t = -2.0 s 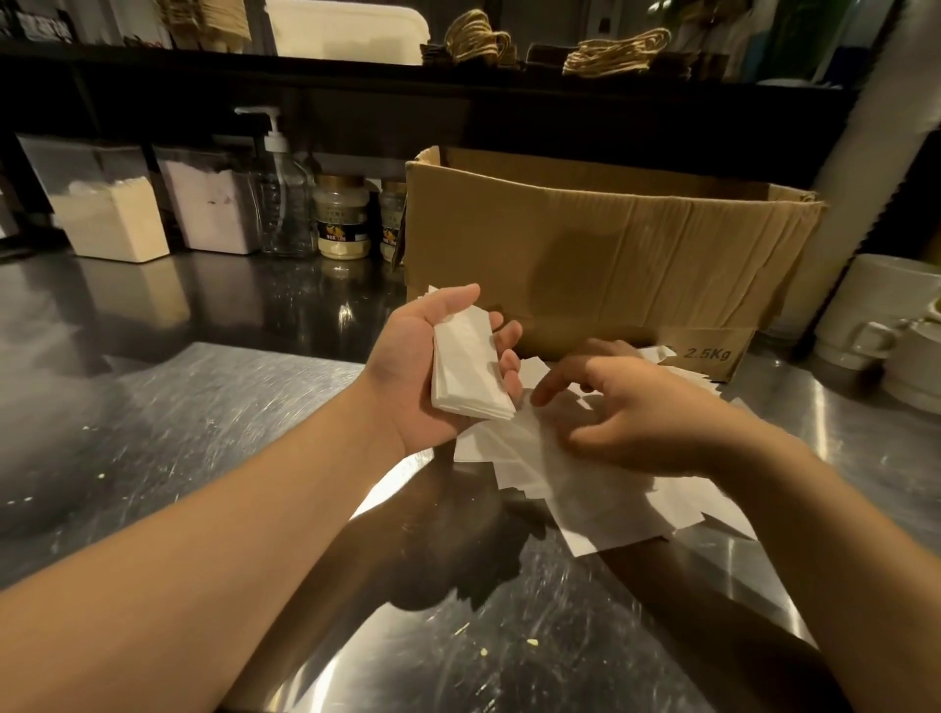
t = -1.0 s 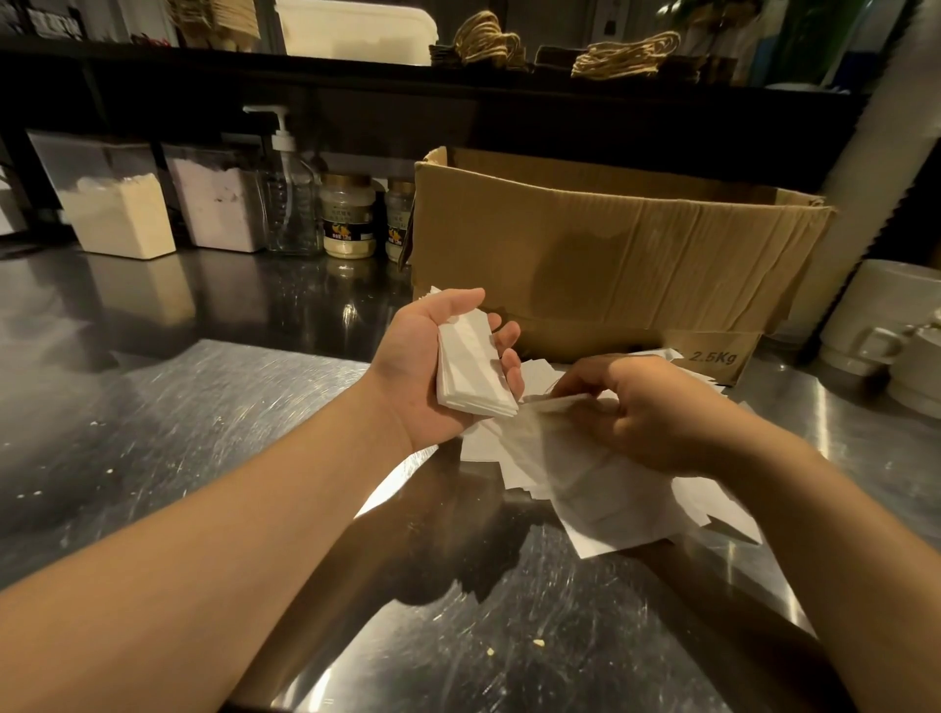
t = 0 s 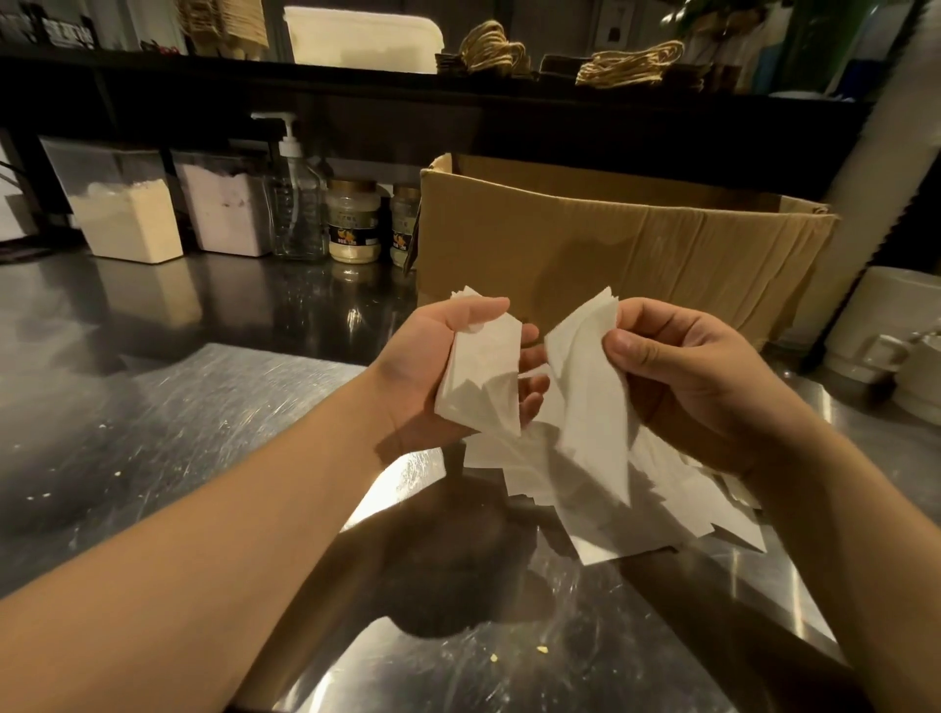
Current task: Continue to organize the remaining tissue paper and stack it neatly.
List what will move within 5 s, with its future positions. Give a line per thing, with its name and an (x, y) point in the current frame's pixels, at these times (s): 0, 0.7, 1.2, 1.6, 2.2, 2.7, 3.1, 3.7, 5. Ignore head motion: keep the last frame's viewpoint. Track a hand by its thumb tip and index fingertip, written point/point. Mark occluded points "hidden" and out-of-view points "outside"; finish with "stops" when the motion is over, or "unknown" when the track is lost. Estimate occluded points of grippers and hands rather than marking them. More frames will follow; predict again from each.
stack of white tissues: (481, 368) (483, 369) (486, 373) (512, 402) (512, 403) (482, 363) (474, 360) (470, 357) (489, 412)
white tissue sheet: (591, 390) (532, 373) (547, 372) (524, 405) (519, 406) hidden hidden hidden hidden
white tissue sheet: hidden hidden hidden hidden hidden (559, 444) (559, 444) (564, 431) (533, 411)
left hand: (510, 308)/(534, 334) (523, 304)/(559, 331) (506, 286)/(561, 333) (543, 324)/(572, 352) (551, 357)/(582, 372) (501, 307)/(527, 324) (492, 305)/(511, 323) (490, 299)/(510, 320) (524, 309)/(570, 356)
right hand: (613, 343)/(592, 343) (567, 341)/(559, 338) (592, 319)/(578, 315) (558, 349)/(555, 330) (496, 481)/(516, 307) (563, 364)/(558, 342) (539, 450)/(526, 402) (558, 396)/(548, 392) (551, 363)/(552, 341)

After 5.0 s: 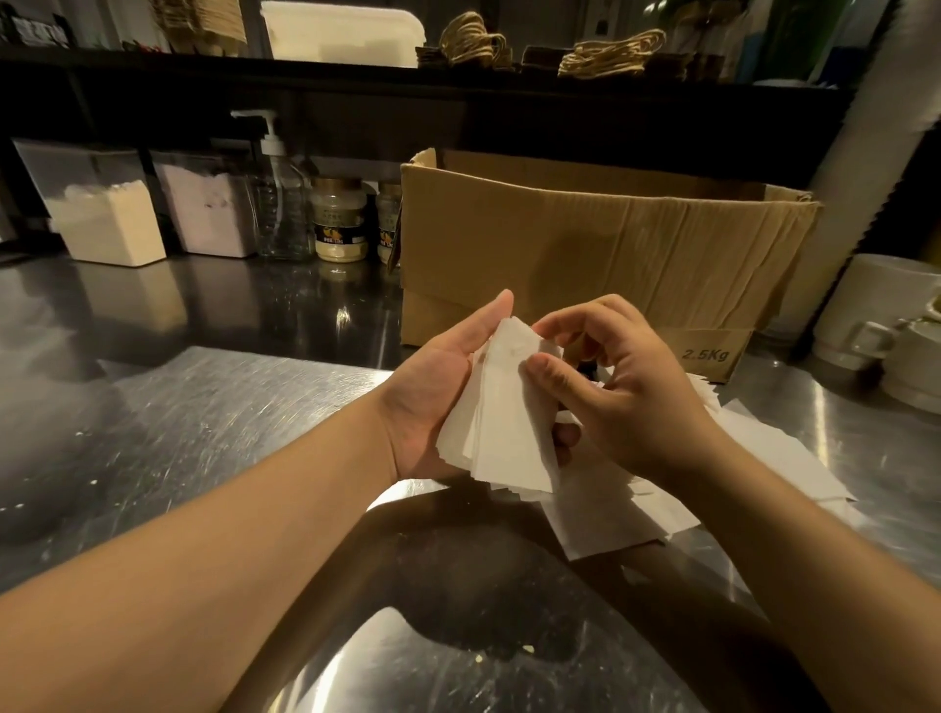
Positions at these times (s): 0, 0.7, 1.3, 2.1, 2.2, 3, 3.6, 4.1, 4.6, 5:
stack of white tissues: (473, 409) (485, 386) (476, 373) (479, 374) (479, 375) (480, 391) (480, 392) (478, 394) (493, 422) (499, 404)
white tissue sheet: (515, 407) (511, 378) (492, 367) (493, 371) (493, 372) (505, 391) (512, 384) (557, 360) (518, 414) (517, 404)
left hand: (505, 303)/(555, 350) (535, 344)/(565, 345) (508, 317)/(536, 334) (507, 320)/(531, 335) (508, 322)/(529, 336) (511, 328)/(537, 350) (512, 326)/(539, 346) (505, 305)/(541, 355) (532, 317)/(572, 358) (537, 353)/(560, 347)
right hand: (533, 357)/(534, 336) (512, 415)/(526, 291) (507, 398)/(510, 381) (491, 423)/(491, 386) (491, 427)/(488, 384) (518, 418)/(495, 356) (510, 399)/(511, 332) (618, 325)/(613, 336) (538, 352)/(537, 313) (480, 491)/(505, 277)

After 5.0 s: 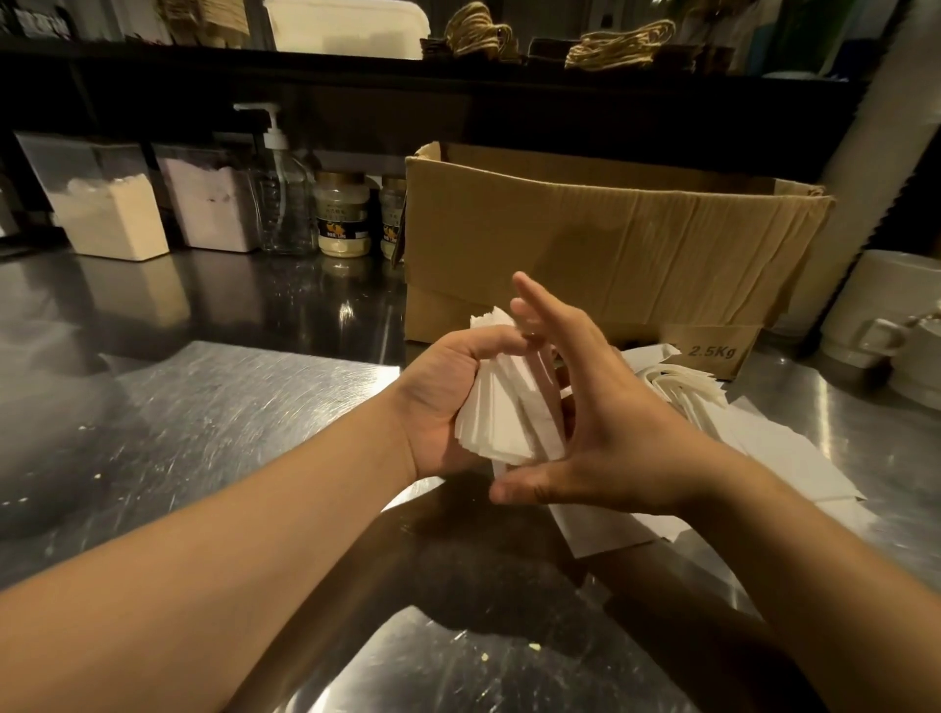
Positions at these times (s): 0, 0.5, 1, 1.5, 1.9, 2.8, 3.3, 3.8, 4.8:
stack of white tissues: (504, 400) (504, 406) (504, 411) (502, 402) (490, 384) (491, 389) (506, 395) (477, 364) (466, 355)
white tissue sheet: hidden hidden hidden hidden hidden hidden hidden (552, 444) (530, 450)
left hand: (543, 348)/(566, 342) (536, 392)/(564, 359) (541, 392)/(563, 368) (539, 373)/(559, 354) (519, 325)/(544, 340) (514, 329)/(538, 344) (533, 360)/(553, 344) (495, 313)/(521, 322) (482, 303)/(507, 313)
right hand: (486, 487)/(512, 271) (539, 345)/(536, 324) (541, 347)/(548, 345) (560, 332)/(546, 302) (488, 436)/(499, 375) (486, 457)/(501, 358) (488, 485)/(508, 287) (538, 401)/(539, 390) (520, 470)/(503, 426)

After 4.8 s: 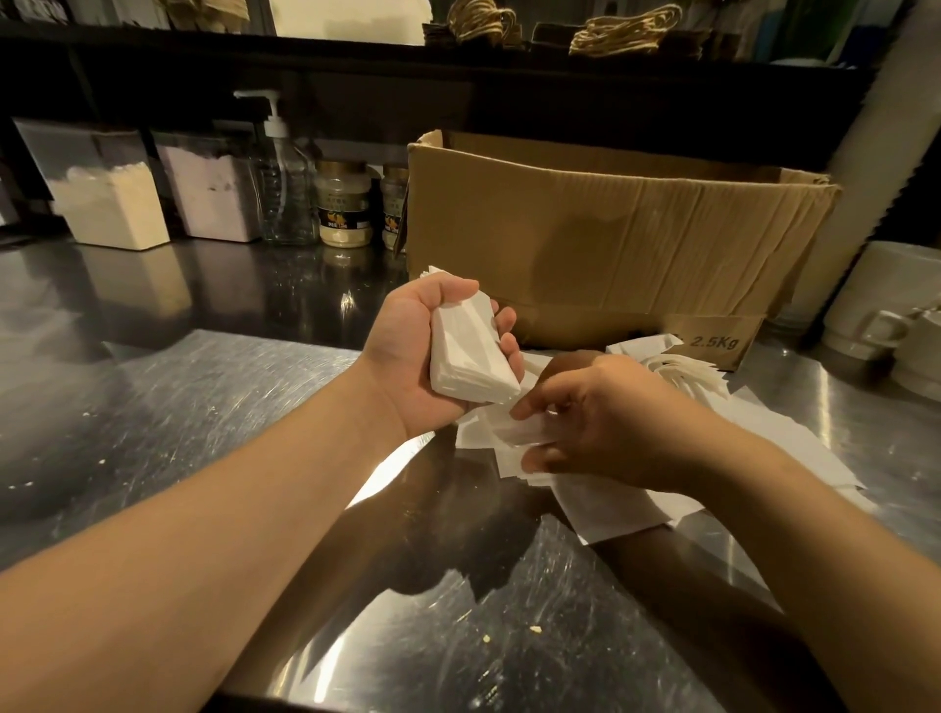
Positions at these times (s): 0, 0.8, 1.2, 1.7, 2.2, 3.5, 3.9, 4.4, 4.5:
stack of white tissues: (469, 344) (458, 341) (477, 380) (481, 358) (494, 391) (478, 355) (475, 351) (464, 338) (463, 338)
white tissue sheet: (532, 438) (530, 384) (516, 380) (505, 364) (534, 366) (483, 353) hidden hidden hidden
small bunch of white tissues: hidden hidden hidden hidden (607, 485) (596, 451) (625, 409) (555, 491) (555, 491)
left hand: (485, 291)/(510, 302) (489, 294)/(514, 306) (517, 299)/(552, 338) (521, 313)/(539, 318) (519, 293)/(561, 332) (500, 305)/(519, 314) (497, 303)/(512, 309) (483, 290)/(501, 296) (479, 286)/(496, 292)
right hand: (522, 458)/(505, 415) (565, 367)/(543, 353) (551, 359)/(552, 315) (532, 355)/(553, 349) (564, 326)/(558, 318) (556, 472)/(553, 468) (635, 361)/(628, 363) (579, 353)/(580, 354) (542, 419)/(541, 415)

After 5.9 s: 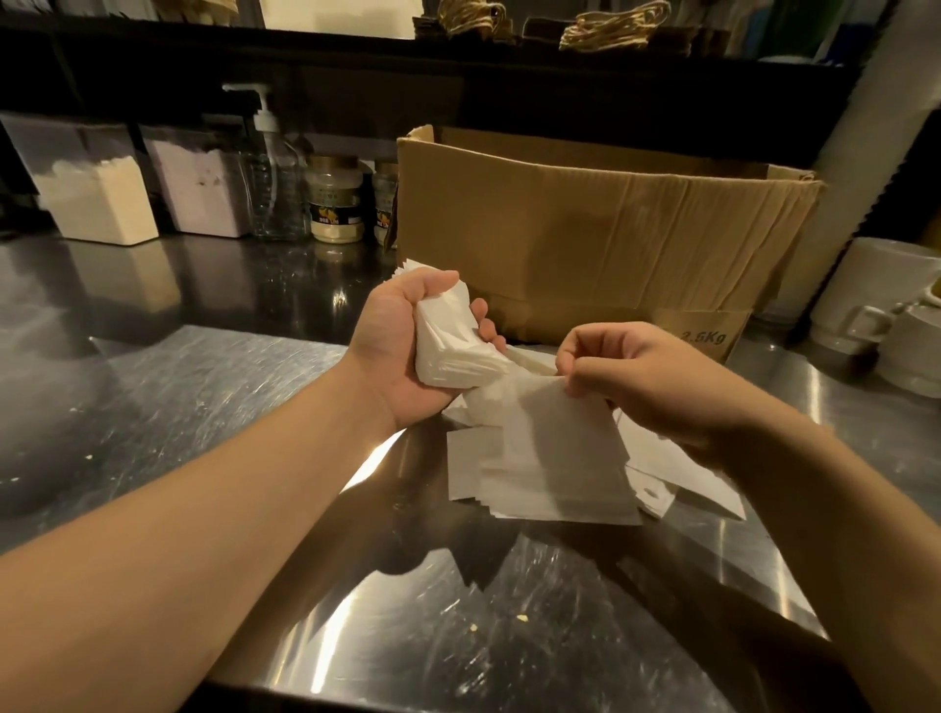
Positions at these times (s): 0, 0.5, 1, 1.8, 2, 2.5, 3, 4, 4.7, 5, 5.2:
stack of white tissues: (451, 334) (449, 331) (450, 333) (449, 331) (451, 334) (480, 343) (488, 359) (488, 365) (490, 369) (493, 373) (493, 377)
white tissue sheet: (559, 444) (547, 465) (542, 459) (525, 426) (542, 366) (538, 357) (526, 373) (525, 407) (526, 390) stops
left hand: (466, 283)/(485, 288) (461, 281)/(480, 286) (462, 283)/(482, 288) (464, 283)/(481, 291) (475, 285)/(497, 288) (457, 246)/(546, 295) (533, 343)/(552, 307) (494, 286)/(571, 326) (517, 289)/(570, 324) (520, 289)/(572, 340) (499, 283)/(560, 334)
right hand: (550, 375)/(557, 394) (505, 452)/(502, 410) (510, 442)/(499, 424) (527, 410)/(523, 405) (558, 345)/(534, 342) (546, 316)/(551, 318) (507, 320)/(532, 322) (559, 342)/(543, 338) (537, 334)/(534, 328) (525, 333)/(529, 329) (519, 344)/(524, 313)

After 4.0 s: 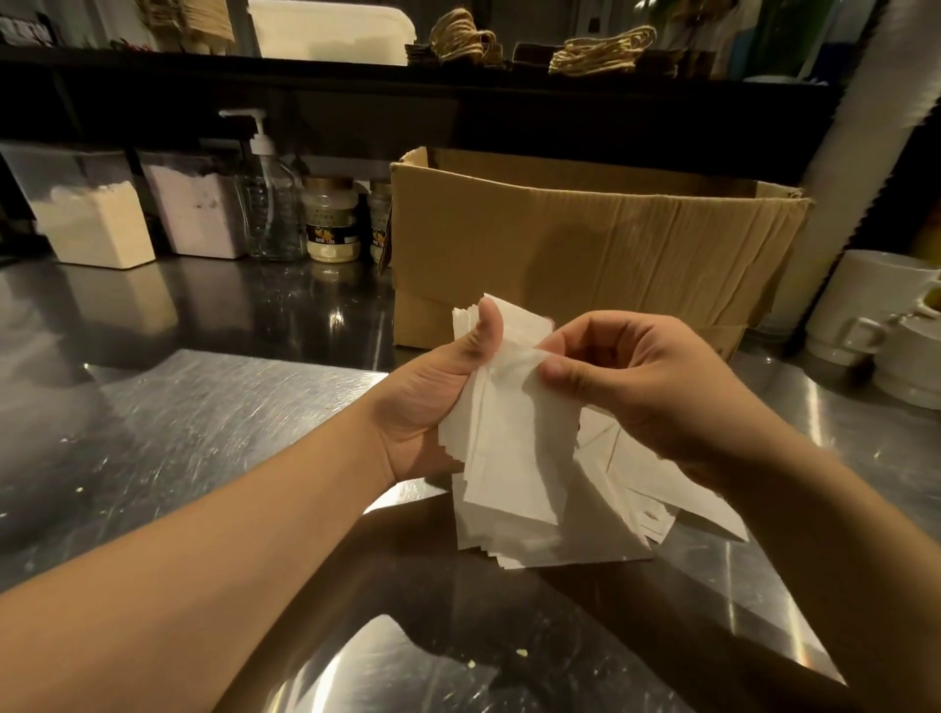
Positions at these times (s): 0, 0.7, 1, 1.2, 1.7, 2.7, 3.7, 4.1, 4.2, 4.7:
stack of white tissues: (482, 388) (484, 393) (487, 397) (488, 400) (497, 405) (496, 407) (466, 384) (334, 397) (341, 408) (359, 407)
white tissue sheet: (520, 432) (520, 414) (522, 418) (518, 417) (526, 403) (509, 408) hidden hidden hidden hidden
left hand: (486, 309)/(565, 348) (509, 315)/(564, 345) (512, 314)/(567, 362) (491, 307)/(555, 355) (513, 309)/(579, 355) (517, 359)/(542, 343) (456, 424)/(457, 375) (340, 432)/(330, 353) (343, 450)/(335, 347) (335, 421)/(336, 365)
right hand: (553, 366)/(536, 362) (531, 357)/(527, 350) (519, 356)/(523, 352) (513, 367)/(518, 336) (544, 346)/(544, 339) (474, 503)/(489, 284) (492, 374)/(500, 344) (355, 404)/(359, 361) (351, 429)/(364, 363) (374, 439)/(375, 379)

